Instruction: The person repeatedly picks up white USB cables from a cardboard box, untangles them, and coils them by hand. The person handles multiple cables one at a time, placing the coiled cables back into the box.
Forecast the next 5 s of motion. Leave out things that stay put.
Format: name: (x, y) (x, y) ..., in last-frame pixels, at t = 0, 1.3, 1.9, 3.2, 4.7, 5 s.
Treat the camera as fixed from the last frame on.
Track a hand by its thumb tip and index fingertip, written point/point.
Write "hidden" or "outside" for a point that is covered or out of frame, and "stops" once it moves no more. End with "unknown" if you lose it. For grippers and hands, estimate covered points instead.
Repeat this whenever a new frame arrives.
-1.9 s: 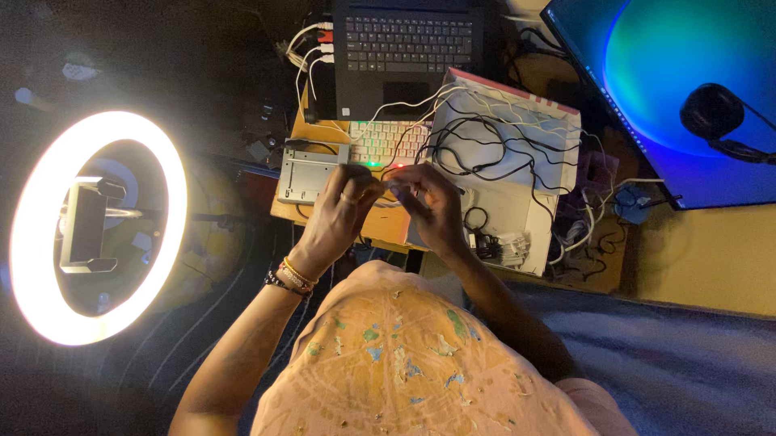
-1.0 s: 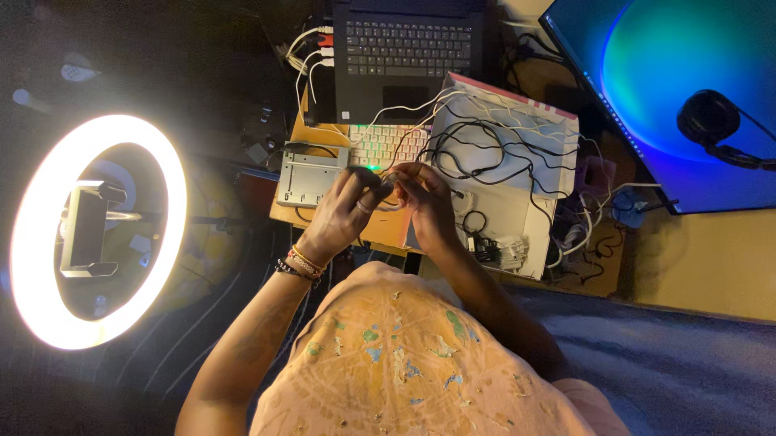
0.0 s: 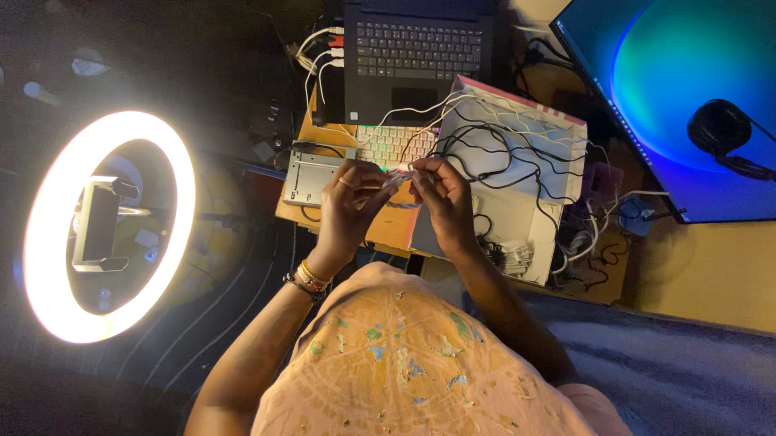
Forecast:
coiled white USB cable: (400, 185) (399, 197) (401, 187) (396, 195) (390, 176) (405, 164)
left hand: (389, 191)/(382, 181) (383, 191)/(380, 179) (350, 166)/(362, 174) (385, 188)/(390, 188) (343, 176)/(348, 173) (344, 171)/(346, 163)
right hand: (417, 176)/(412, 169) (406, 188)/(399, 193) (418, 174)/(401, 175) (407, 183)/(401, 181) (416, 173)/(408, 182) (429, 168)/(418, 172)

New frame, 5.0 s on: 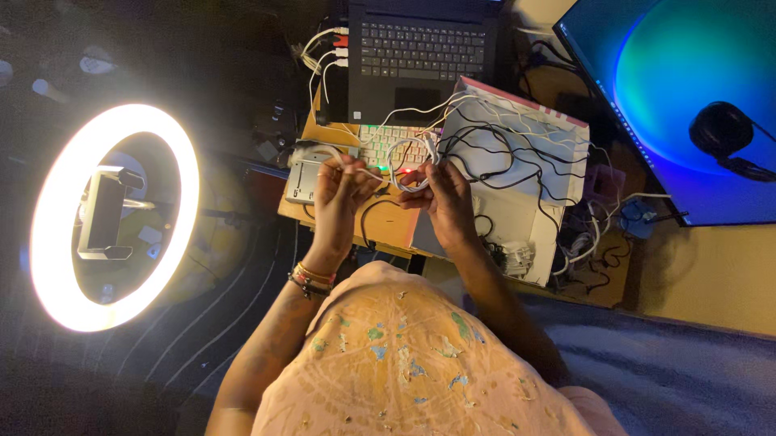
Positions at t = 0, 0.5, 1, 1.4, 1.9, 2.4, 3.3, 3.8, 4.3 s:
coiled white USB cable: (410, 163) (407, 166) (399, 175) (395, 171) (399, 176) (401, 189) (406, 168) (397, 169) (388, 172)
left hand: (349, 170)/(350, 162) (390, 186)/(383, 167) (387, 193)/(381, 179) (381, 175)/(373, 168) (384, 180)/(380, 176) (382, 189)/(394, 197) (363, 175)/(372, 173) (362, 172)/(356, 166) (369, 178)/(359, 175)
right hand: (434, 167)/(423, 171) (418, 175)/(408, 176) (411, 185)/(401, 184) (403, 183)/(393, 179) (407, 184)/(397, 170) (406, 180)/(398, 182) (422, 169)/(414, 149) (410, 179)/(408, 174) (391, 190)/(390, 187)

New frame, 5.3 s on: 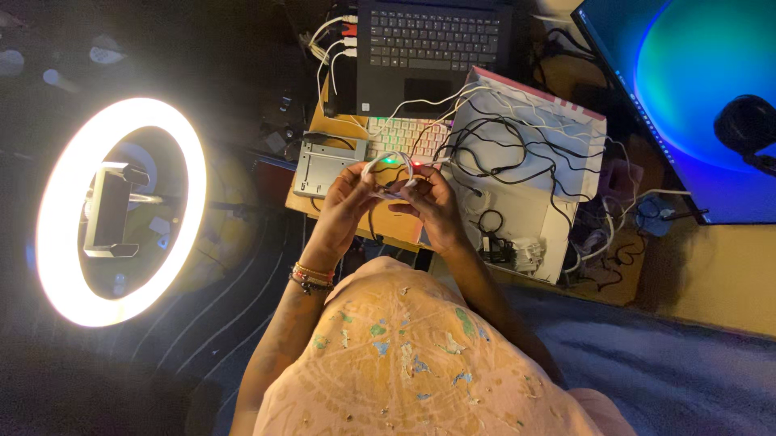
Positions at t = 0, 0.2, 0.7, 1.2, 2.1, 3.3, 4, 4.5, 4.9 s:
coiled white USB cable: (390, 174) (388, 177) (395, 170) (395, 171) (387, 189) (371, 181) (376, 168) (371, 176) (373, 176)
left hand: (366, 179)/(372, 171) (369, 178)/(357, 166) (354, 172)/(372, 165) (346, 170)/(352, 167) (377, 196)/(381, 193) (348, 175)/(354, 176) (369, 185)/(364, 183) (345, 172)/(349, 178) (345, 173)/(352, 171)
right hand: (405, 190)/(407, 172) (401, 196)/(405, 180) (420, 183)/(418, 168) (417, 187)/(419, 171) (413, 188)/(407, 173) (463, 160)/(446, 172) (403, 185)/(391, 183) (487, 163)/(474, 160) (470, 156)/(447, 154)

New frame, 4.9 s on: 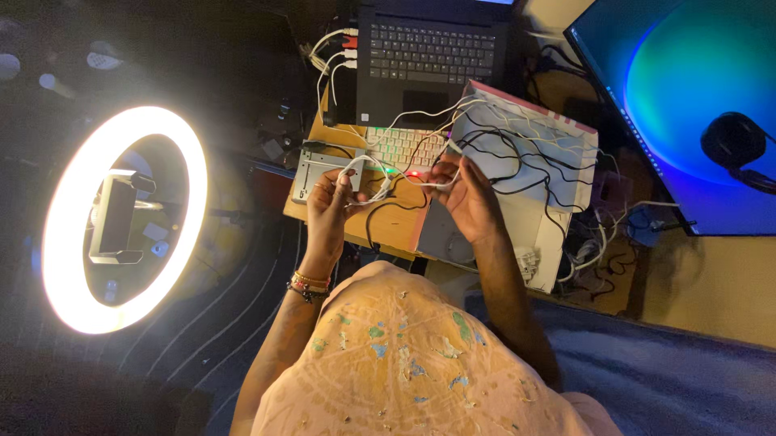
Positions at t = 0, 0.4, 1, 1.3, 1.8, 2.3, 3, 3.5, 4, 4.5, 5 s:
coiled white USB cable: (372, 180) (366, 175) (384, 186) (383, 189) (392, 208) (399, 197) (363, 185) (368, 182) (384, 201) (396, 212) (390, 208)
left hand: (344, 177)/(352, 175) (344, 176)/(347, 167) (371, 189)/(375, 179) (368, 189)/(376, 184) (375, 199)/(382, 182) (381, 193)/(382, 190) (334, 182)/(349, 179) (345, 183)/(361, 180) (369, 198)/(376, 195) (382, 202)/(383, 201) (377, 205)/(375, 195)
right hand: (469, 161)/(446, 159) (454, 192)/(412, 221) (400, 183)/(396, 177) (406, 187)/(398, 184) (391, 219)/(387, 188) (460, 176)/(435, 184) (441, 186)/(424, 201) (409, 184)/(405, 151) (400, 194)/(393, 190) (407, 194)/(403, 188) (406, 193)/(400, 190)

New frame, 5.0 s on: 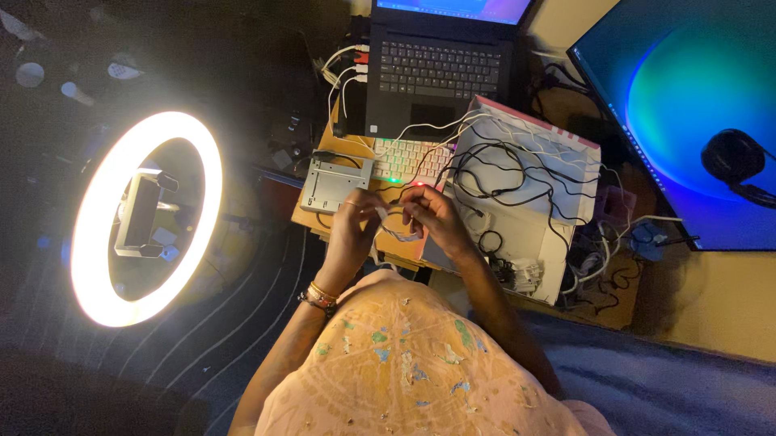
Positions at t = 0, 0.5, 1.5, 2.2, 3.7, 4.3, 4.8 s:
coiled white USB cable: (395, 219) (406, 207) (408, 201) (380, 177) (410, 196) (424, 192) (440, 191)
left hand: (382, 216)/(381, 206) (348, 196)/(381, 201) (386, 196)/(366, 170) (389, 209)/(392, 198) (326, 183)/(329, 195) (311, 189)/(322, 192) (307, 182)/(316, 192)
right hand: (411, 205)/(405, 202) (429, 191)/(423, 190) (430, 189)/(424, 189) (403, 214)/(398, 182) (435, 183)/(423, 183) (454, 180)/(444, 180) (468, 181)/(457, 180)

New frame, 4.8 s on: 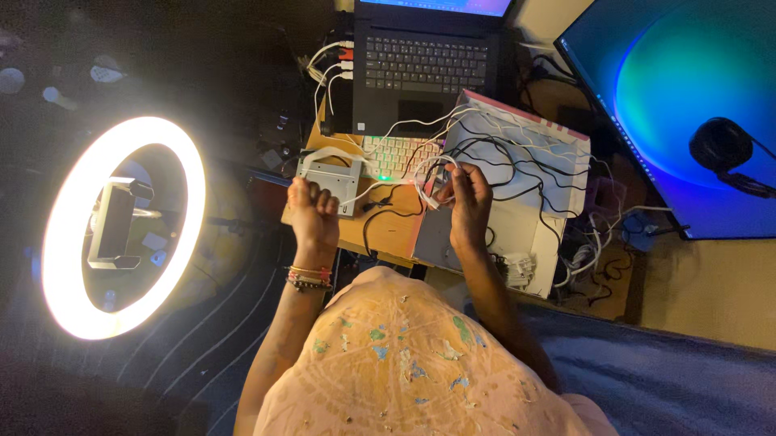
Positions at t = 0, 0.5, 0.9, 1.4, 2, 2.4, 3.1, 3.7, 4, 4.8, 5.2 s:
coiled white USB cable: (430, 182) (424, 188) (415, 188) (395, 201) (390, 214) (391, 215) (398, 202) (435, 175) (423, 181) (420, 191) (425, 183)
left hand: (295, 176)/(305, 186) (309, 191)/(352, 199) (374, 198)/(374, 180) (383, 198)/(390, 194) (373, 200)/(389, 195) (372, 202)/(388, 202) (392, 215)/(385, 195) (332, 188)/(345, 194) (366, 194)/(347, 165) (382, 208)/(382, 198) (328, 180)/(335, 179)
right hand: (458, 171)/(448, 170) (450, 175)/(437, 175) (442, 177)/(429, 178) (415, 187)/(403, 185) (400, 212)/(383, 192) (395, 209)/(387, 202) (408, 201)/(402, 199) (457, 172)/(446, 174) (439, 176)/(429, 181) (440, 181)/(429, 183) (446, 176)/(434, 174)

